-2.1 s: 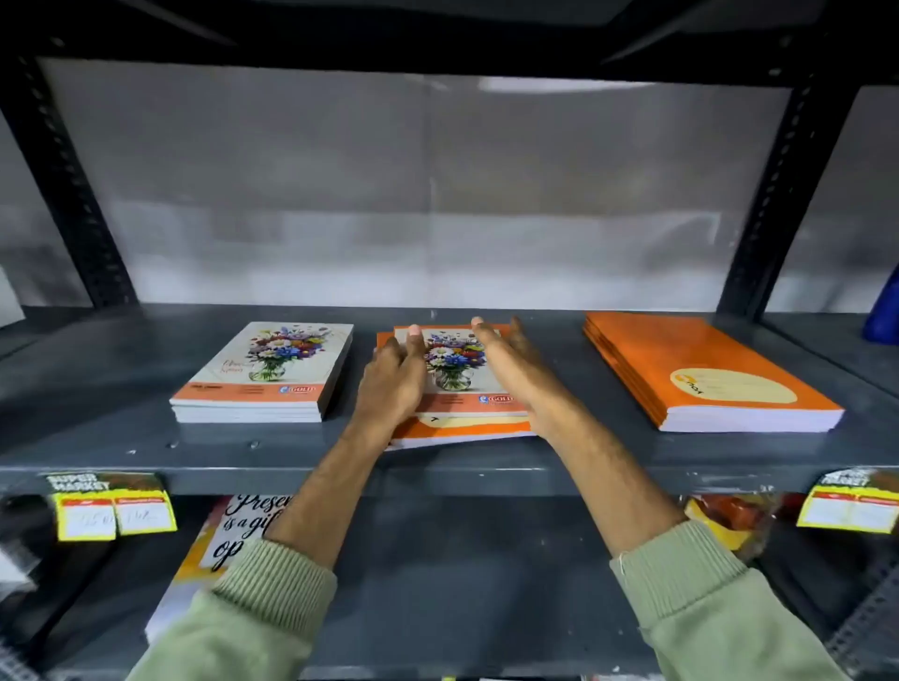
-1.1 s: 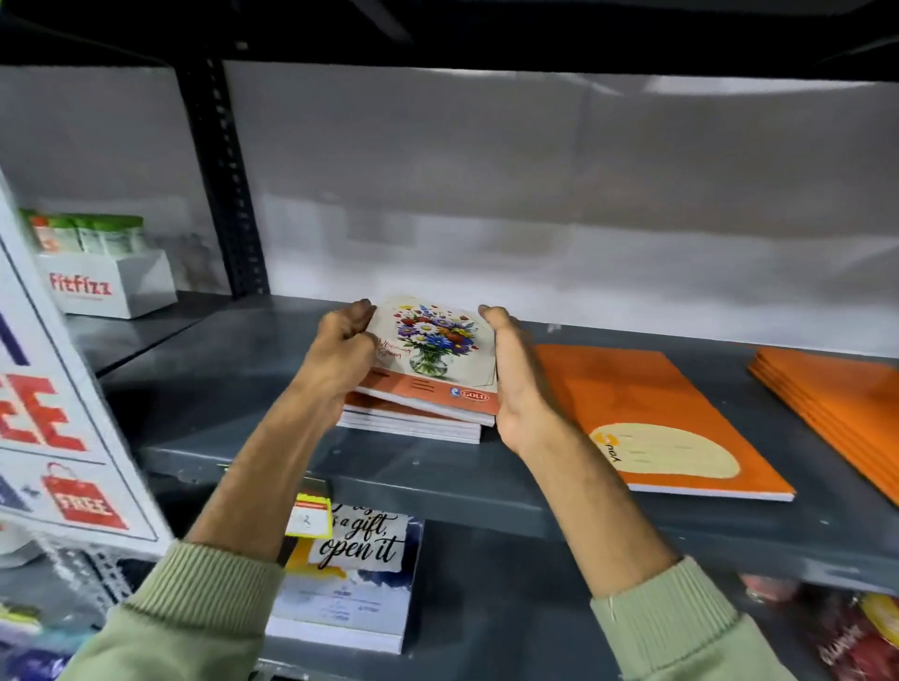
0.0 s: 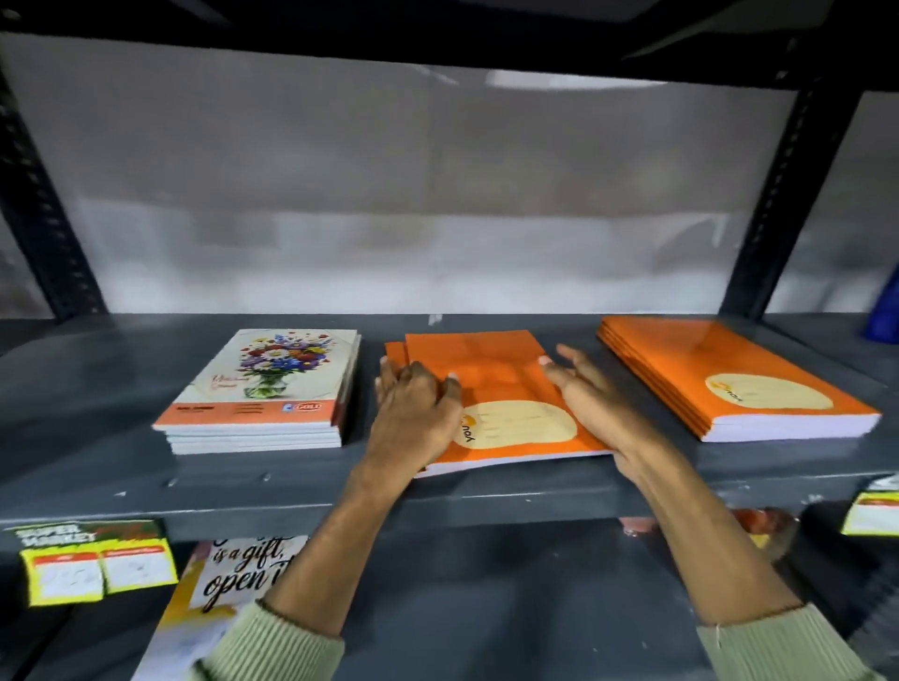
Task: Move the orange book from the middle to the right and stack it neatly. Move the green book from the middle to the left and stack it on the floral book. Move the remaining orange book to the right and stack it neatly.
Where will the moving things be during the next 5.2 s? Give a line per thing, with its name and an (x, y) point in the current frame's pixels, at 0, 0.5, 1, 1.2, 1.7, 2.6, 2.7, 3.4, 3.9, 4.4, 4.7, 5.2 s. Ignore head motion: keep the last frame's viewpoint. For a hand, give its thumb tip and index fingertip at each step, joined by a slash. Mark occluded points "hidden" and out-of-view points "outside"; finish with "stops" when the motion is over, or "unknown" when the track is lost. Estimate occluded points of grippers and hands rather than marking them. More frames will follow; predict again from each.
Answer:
orange notebook: (494, 393) (644, 339) (722, 364) (708, 364) (708, 364) (708, 364) (708, 364) (708, 364) (708, 364) (708, 364) (708, 364) hidden
green Coffee notebook: hidden (434, 380) (434, 380) (434, 380) (464, 380) (314, 322) (296, 347) (276, 365) stops
orange notebook: (395, 355) (395, 355) (395, 355) (395, 355) (395, 355) (395, 355) (395, 355) (460, 400) (497, 379) (681, 308) (779, 335) (782, 362)
left hand: (456, 374)/(443, 389) (560, 345)/(589, 317) (669, 362)/(687, 359) (656, 310)/(637, 304) (455, 372)/(449, 394) (246, 265)/(241, 288) (224, 287)/(221, 314) (446, 352)/(437, 392) (452, 371)/(436, 313) (586, 319)/(564, 272) (681, 334)/(657, 284) (654, 350)/(674, 358)
right hand: (542, 353)/(553, 340) (701, 339)/(683, 314) (788, 366)/(755, 359) (772, 297)/(768, 270) (515, 360)/(536, 344) (315, 278)/(350, 259) (289, 304)/(317, 306) (502, 343)/(552, 336) (538, 351)/(557, 338) (711, 318)/(711, 280) (801, 336)/(792, 291) (822, 315)/(782, 332)

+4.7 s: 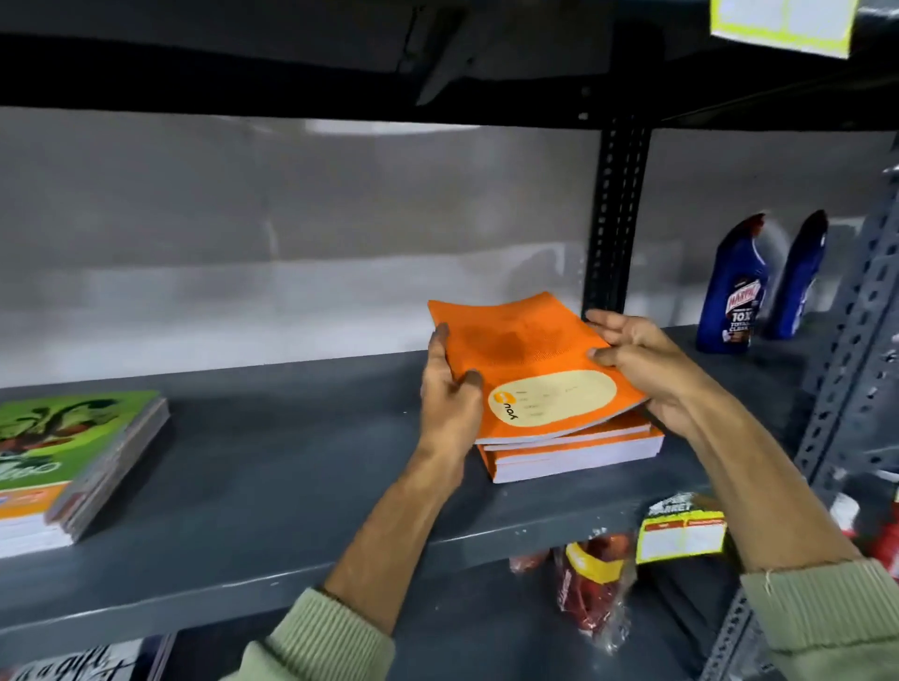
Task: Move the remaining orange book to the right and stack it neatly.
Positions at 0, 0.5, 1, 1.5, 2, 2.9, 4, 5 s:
orange notebook: (534, 368) (546, 393) (550, 393) (554, 396) (548, 391) (547, 393) (547, 389) (353, 393)
stack of orange notebooks: (573, 455) (573, 455) (568, 456) (571, 457) (558, 458) (559, 456) (574, 451) (359, 416)
left hand: (472, 371)/(450, 321) (458, 388)/(478, 394) (485, 358)/(477, 367) (502, 393)/(504, 390) (508, 451)/(481, 405) (513, 456)/(497, 412) (476, 375)/(483, 374) outside
right hand: (592, 361)/(589, 316) (612, 338)/(595, 354) (606, 369)/(581, 383) (608, 369)/(590, 364) (586, 436)/(579, 382) (599, 438)/(583, 390) (588, 363)/(575, 384) (77, 403)/(120, 381)

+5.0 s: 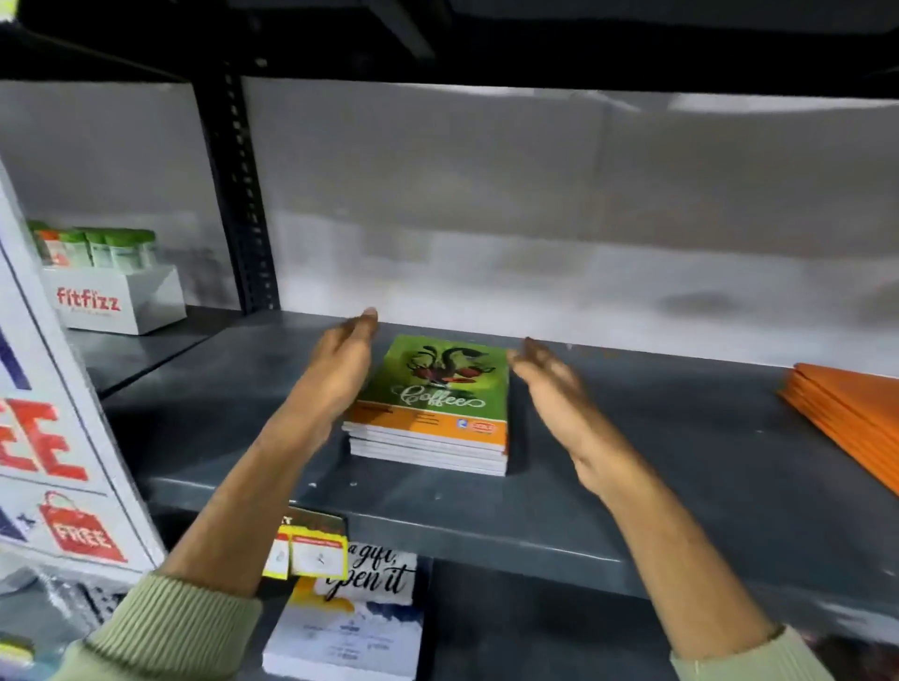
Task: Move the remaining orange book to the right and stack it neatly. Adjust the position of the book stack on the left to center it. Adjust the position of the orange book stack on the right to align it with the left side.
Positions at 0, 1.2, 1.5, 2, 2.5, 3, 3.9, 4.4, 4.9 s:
green Coffee notebook: (438, 386) (438, 385) (437, 387) (433, 385) (440, 386) (508, 392) (585, 407) stops
orange notebook: (864, 407) (864, 407) (864, 407) (864, 407) (864, 407) (864, 407) outside outside (896, 445)
stack of small notebooks: (427, 452) (434, 452) (432, 454) (428, 452) (433, 454) (504, 460) (585, 477) stops
stack of orange notebooks: (847, 431) (847, 431) (847, 431) (847, 431) (847, 431) (847, 431) outside outside (890, 522)
left hand: (379, 303)/(373, 316) (388, 453)/(389, 384) (389, 456)/(389, 395) (392, 449)/(384, 396) (365, 332)/(408, 364) (445, 356)/(481, 381) outside outside (749, 401)/(778, 416)
right hand: (507, 353)/(512, 338) (447, 455)/(489, 380) (443, 458)/(489, 381) (450, 442)/(482, 385) (499, 360)/(463, 385) (570, 377)/(534, 397) outside outside outside/(862, 440)

